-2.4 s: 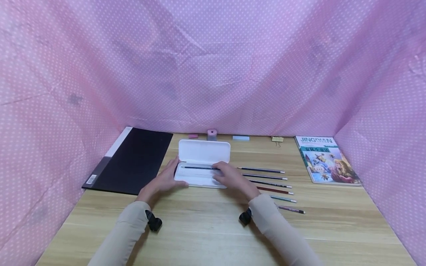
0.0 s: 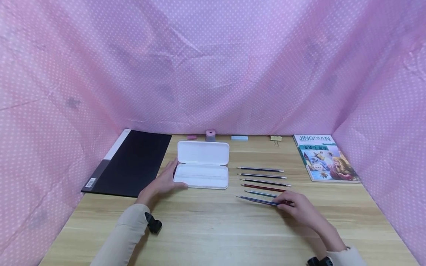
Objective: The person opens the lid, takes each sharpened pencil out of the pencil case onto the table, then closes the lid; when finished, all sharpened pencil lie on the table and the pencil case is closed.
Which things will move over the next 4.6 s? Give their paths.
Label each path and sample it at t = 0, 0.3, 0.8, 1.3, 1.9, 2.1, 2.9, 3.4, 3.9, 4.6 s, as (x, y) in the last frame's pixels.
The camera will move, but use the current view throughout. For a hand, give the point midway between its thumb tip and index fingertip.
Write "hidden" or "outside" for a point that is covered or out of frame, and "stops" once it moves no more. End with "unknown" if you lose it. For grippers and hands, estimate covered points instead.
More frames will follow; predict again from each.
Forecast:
dark blue striped pencil: (262, 202) (272, 212) (275, 214) (274, 217) stops
red and white pencil: (202, 177) (202, 177) (202, 177) (202, 177) (202, 177) (202, 177) (202, 176) (201, 174) (203, 174) (241, 187)
right hand: (275, 206) (286, 216) (288, 217) (285, 215) (233, 181) (217, 175) (208, 176) (208, 175) (213, 175) (251, 191)

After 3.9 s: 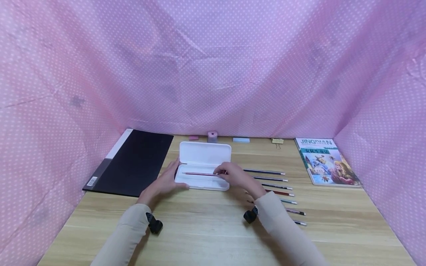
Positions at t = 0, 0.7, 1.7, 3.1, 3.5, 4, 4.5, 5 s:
red and white pencil: (206, 174) (244, 189) (278, 227) stops
right hand: (215, 176) (253, 193) (289, 232) (283, 215) (258, 190) (237, 157) (226, 148) (222, 161)

